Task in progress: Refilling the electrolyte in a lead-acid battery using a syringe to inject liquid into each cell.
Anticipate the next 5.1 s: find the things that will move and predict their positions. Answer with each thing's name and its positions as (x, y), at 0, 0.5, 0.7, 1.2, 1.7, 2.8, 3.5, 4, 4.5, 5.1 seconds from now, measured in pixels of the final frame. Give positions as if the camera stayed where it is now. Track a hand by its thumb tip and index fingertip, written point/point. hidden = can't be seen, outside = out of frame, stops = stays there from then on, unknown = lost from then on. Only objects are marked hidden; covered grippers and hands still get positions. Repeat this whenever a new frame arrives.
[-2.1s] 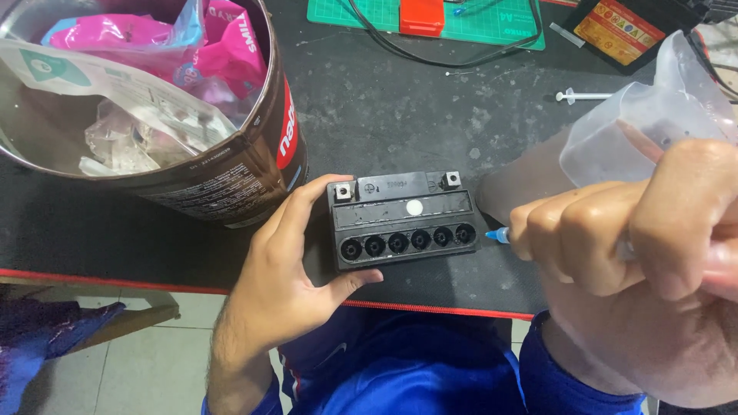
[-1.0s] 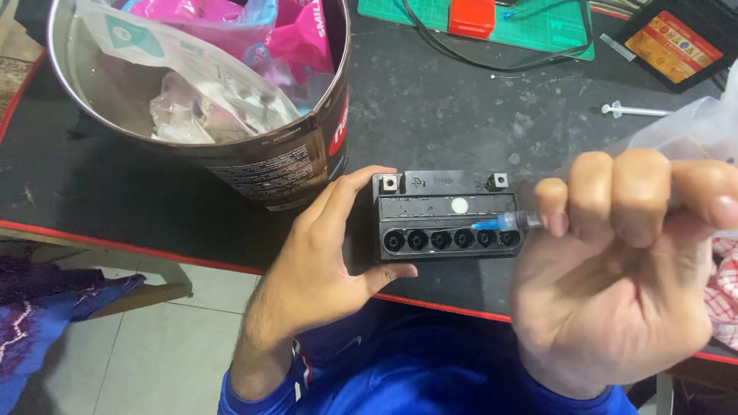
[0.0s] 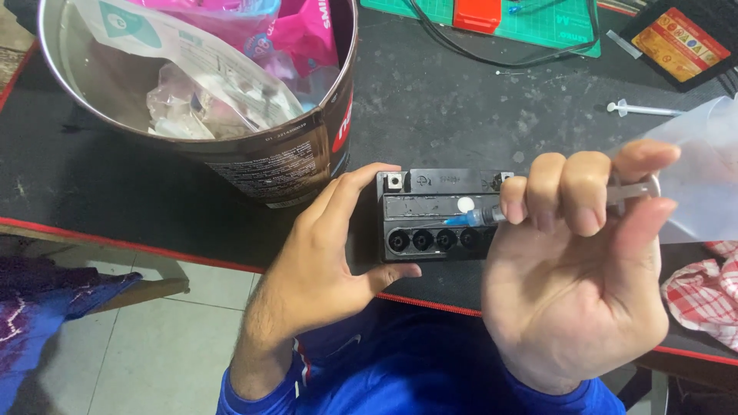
clear syringe with blue needle hub: (548, 207) (552, 210) (557, 212) (575, 216) (591, 222) (602, 235) (599, 231) (571, 232) (567, 235) (627, 255)
right hand: (659, 201)/(653, 155) (660, 200)/(640, 215) (677, 205)/(644, 219) (705, 217)/(673, 222) (737, 239)/(691, 234) outside/(682, 259) (736, 241)/(681, 256) (708, 243)/(654, 261) (690, 243)/(651, 258) outside/(698, 298)

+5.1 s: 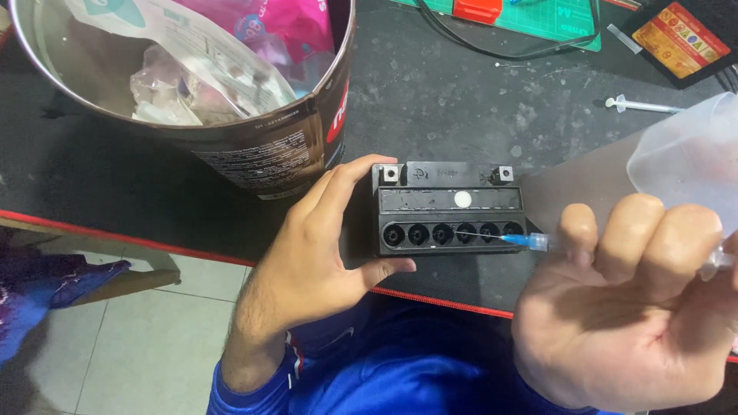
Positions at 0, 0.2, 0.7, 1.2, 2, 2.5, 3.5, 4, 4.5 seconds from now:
clear syringe with blue needle hub: (628, 251) (627, 250) (625, 253) (628, 257) (637, 266) (641, 263) (644, 272) (642, 275) (670, 279)
right hand: outside/(699, 295) (737, 282)/(708, 299) outside/(708, 301) outside/(713, 311) outside/(686, 315) outside/(690, 311) outside/(695, 322) outside/(691, 321) outside/(735, 335)

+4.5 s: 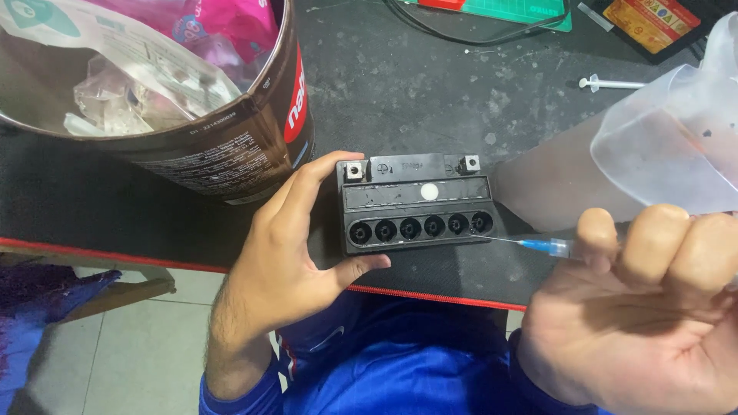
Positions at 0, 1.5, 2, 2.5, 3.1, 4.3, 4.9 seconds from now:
clear syringe with blue needle hub: (637, 261) (640, 264) (640, 260) (647, 246) (650, 229) (628, 233) (718, 240)
right hand: outside/(701, 313) outside/(680, 309) outside/(688, 309) outside/(718, 300) outside/(726, 281) outside/(703, 267) outside

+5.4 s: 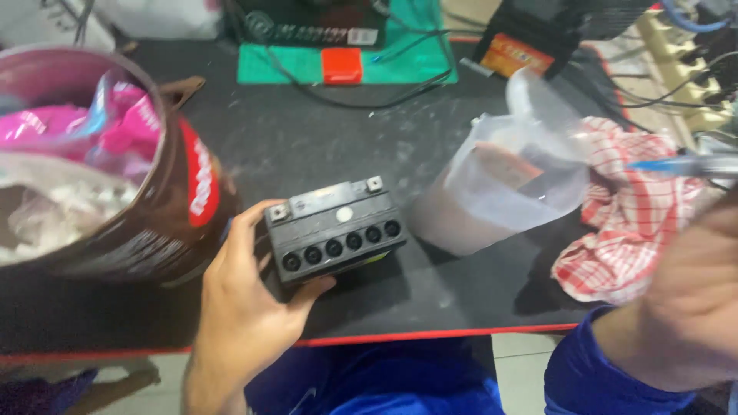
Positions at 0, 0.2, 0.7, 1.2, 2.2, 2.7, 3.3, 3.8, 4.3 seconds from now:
clear syringe with blue needle hub: (644, 195) (700, 167) (667, 122) (656, 118) (662, 127) (664, 121) (657, 117) (616, 143) (604, 148)
left hand: (328, 281)/(280, 207) (328, 281)/(280, 207) (320, 293)/(274, 219) (299, 247)/(282, 209) (235, 286)/(243, 245) unknown

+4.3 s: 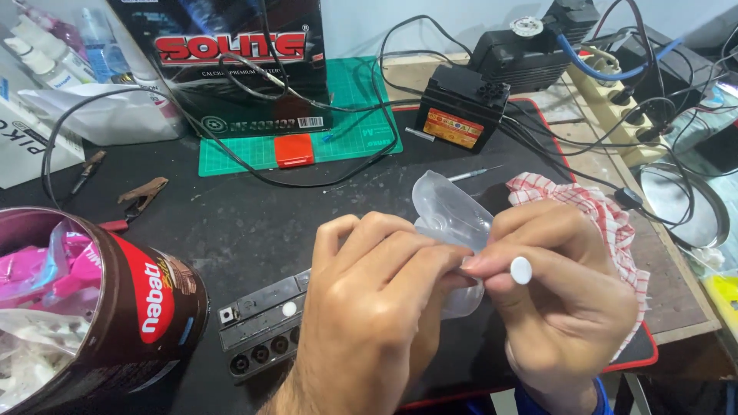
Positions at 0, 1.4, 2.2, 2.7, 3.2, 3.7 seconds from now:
clear syringe with blue needle hub: (473, 267) (455, 266) (447, 268) (444, 267) (449, 269) (449, 274)
left hand: (465, 256)/(459, 266) (461, 280)/(448, 272) (464, 273)/(445, 261) (458, 271)/(438, 267) (462, 273)/(440, 271) (456, 279)/(438, 280)
right hand: (499, 272)/(475, 265) (469, 273)/(455, 261) (503, 286)/(486, 269) (493, 285)/(472, 279) (519, 284)/(496, 284) (524, 290)/(499, 295)

